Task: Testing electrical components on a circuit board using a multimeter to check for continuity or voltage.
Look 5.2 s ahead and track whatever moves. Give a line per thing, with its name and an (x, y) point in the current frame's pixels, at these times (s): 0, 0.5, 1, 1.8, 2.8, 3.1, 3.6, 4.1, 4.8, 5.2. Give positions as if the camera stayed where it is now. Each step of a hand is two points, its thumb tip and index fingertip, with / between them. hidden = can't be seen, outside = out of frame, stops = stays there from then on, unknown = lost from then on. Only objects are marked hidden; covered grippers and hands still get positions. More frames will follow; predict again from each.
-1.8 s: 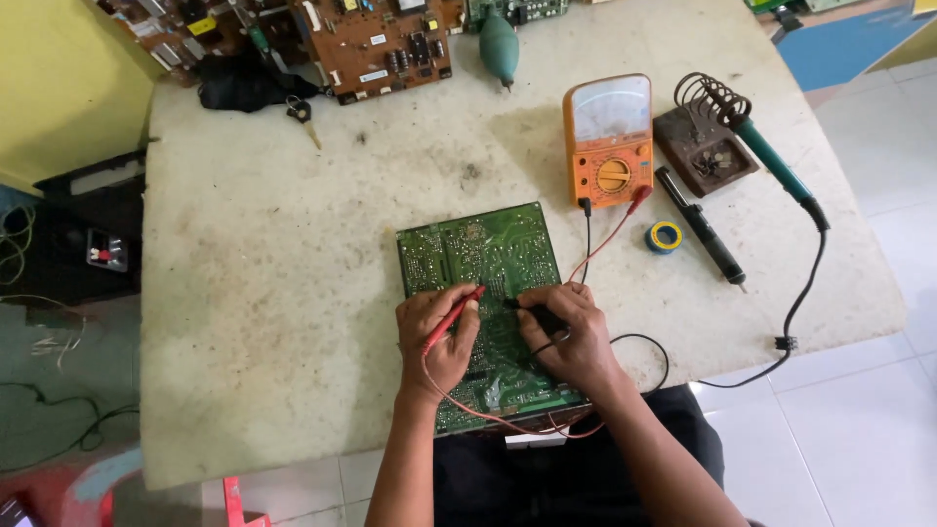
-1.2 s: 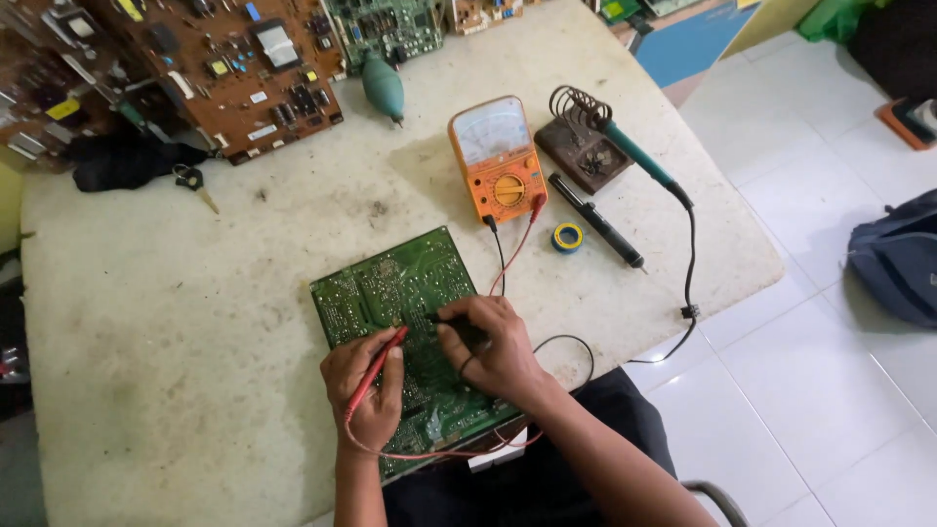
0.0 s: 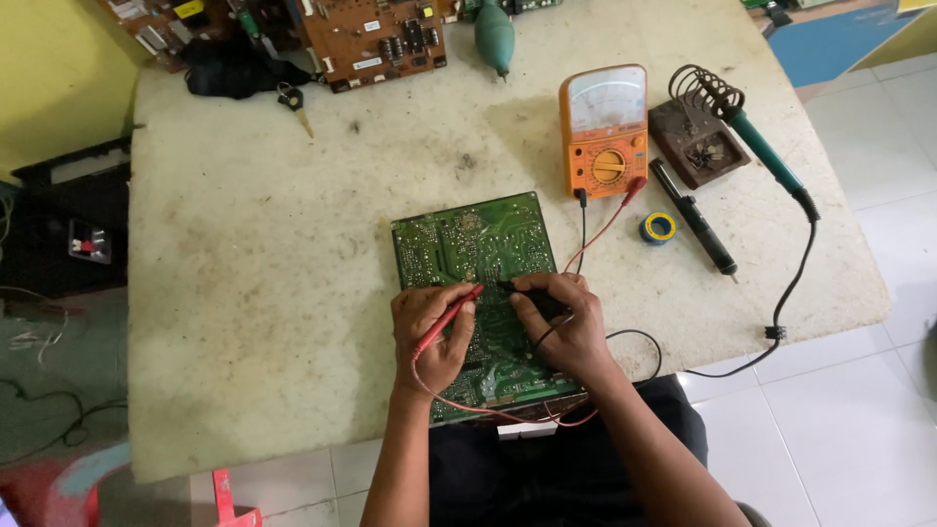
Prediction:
red multimeter probe: (445, 319) (444, 318) (419, 310) (356, 334) (359, 334) (360, 333) (359, 331) (360, 331) (449, 312) (445, 318)
black multimeter probe: (539, 297) (537, 299) (582, 278) (627, 260) (632, 263) (633, 266) (638, 264) (639, 265) (548, 285) (545, 288)
left hand: (472, 306)/(473, 290) (471, 305)/(473, 289) (449, 298)/(456, 282) (364, 304)/(362, 302) (367, 303)/(364, 297) (368, 301)/(366, 295) (367, 300)/(364, 291) (367, 299)/(365, 291) (467, 286)/(473, 279) (468, 294)/(473, 272)
right hand: (513, 298)/(516, 286) (511, 300)/(515, 288) (547, 277)/(557, 270) (642, 256)/(628, 253) (649, 257)/(624, 249) (653, 257)/(624, 251) (654, 255)/(626, 250) (652, 253)/(629, 246) (515, 292)/(525, 277) (517, 292)/(527, 282)

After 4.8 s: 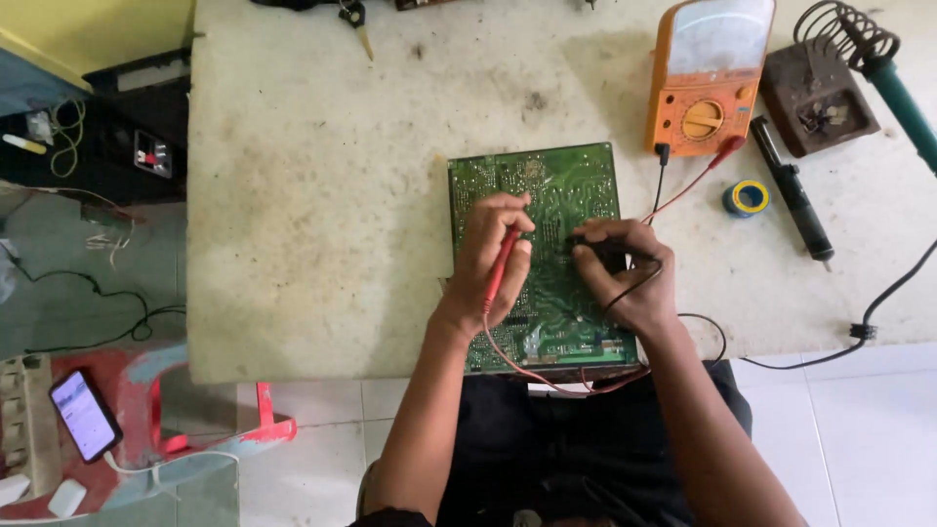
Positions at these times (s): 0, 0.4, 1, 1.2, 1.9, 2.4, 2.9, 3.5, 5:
left hand: (523, 240)/(531, 233) (525, 248)/(532, 226) (542, 249)/(544, 232) (545, 250)/(549, 245) stops

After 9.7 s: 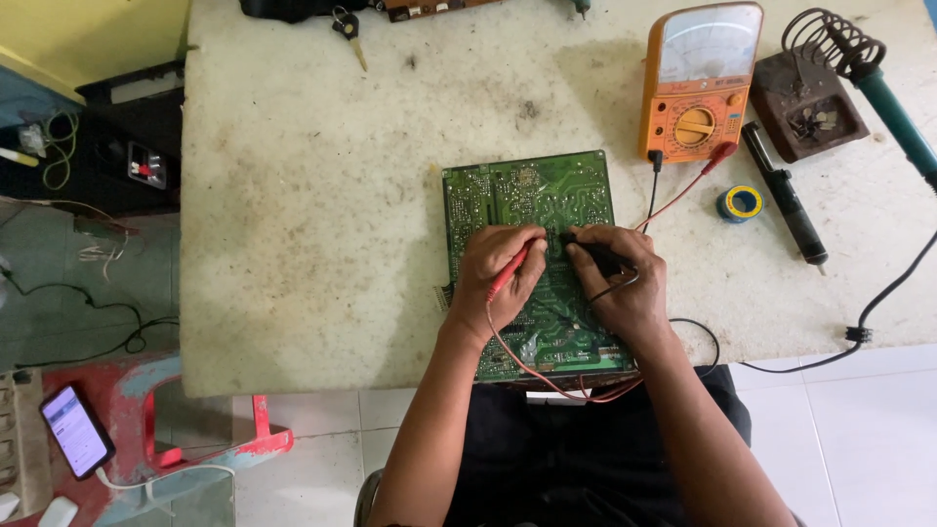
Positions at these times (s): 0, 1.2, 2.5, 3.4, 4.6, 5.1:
red multimeter probe: (509, 269) (505, 281) stops
black multimeter probe: (599, 250) (670, 248) stops
left hand: (547, 243)/(551, 238) (546, 254)/(550, 246) (541, 252)/(545, 245) (539, 252)/(545, 247) (535, 264)/(541, 250) (535, 264)/(540, 248)
right hand: (568, 247)/(579, 236) (634, 245)/(661, 238) (632, 239)/(649, 234) (633, 241)/(650, 237) stops

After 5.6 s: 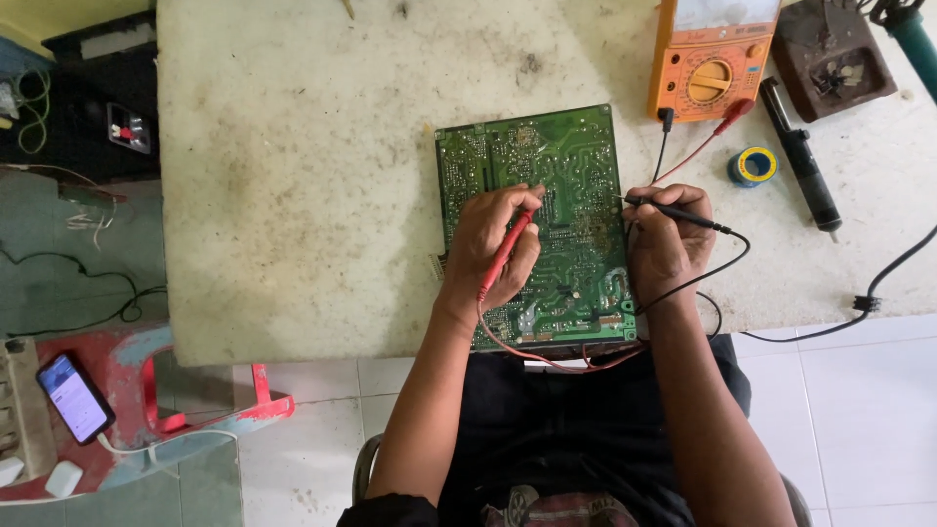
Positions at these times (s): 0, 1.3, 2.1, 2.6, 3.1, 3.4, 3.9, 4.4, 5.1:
red multimeter probe: (505, 250) (455, 312) (468, 327) (491, 369) (490, 374) (496, 376) (534, 412) (594, 400) (632, 325)
black multimeter probe: (674, 212) (670, 247) (646, 312) (651, 314) (721, 314) (721, 342) (596, 398) (658, 398) (696, 351)
green circuit board: (534, 227) (525, 192) stops
left hand: (534, 227)/(540, 210) (469, 265)/(473, 247) (507, 280)/(487, 266) (537, 307)/(507, 310) (529, 316)/(496, 321) (530, 321)/(499, 316) (536, 331)/(543, 307) (536, 341)/(544, 315) (442, 525)/outside
right hand: (643, 205)/(663, 201) (640, 235)/(654, 224) (605, 311)/(636, 310) (613, 306)/(636, 321) (685, 290)/(709, 309) (670, 307)/(692, 310) (537, 412)/(540, 408) (588, 417)/(603, 413) (625, 339)/(640, 329)

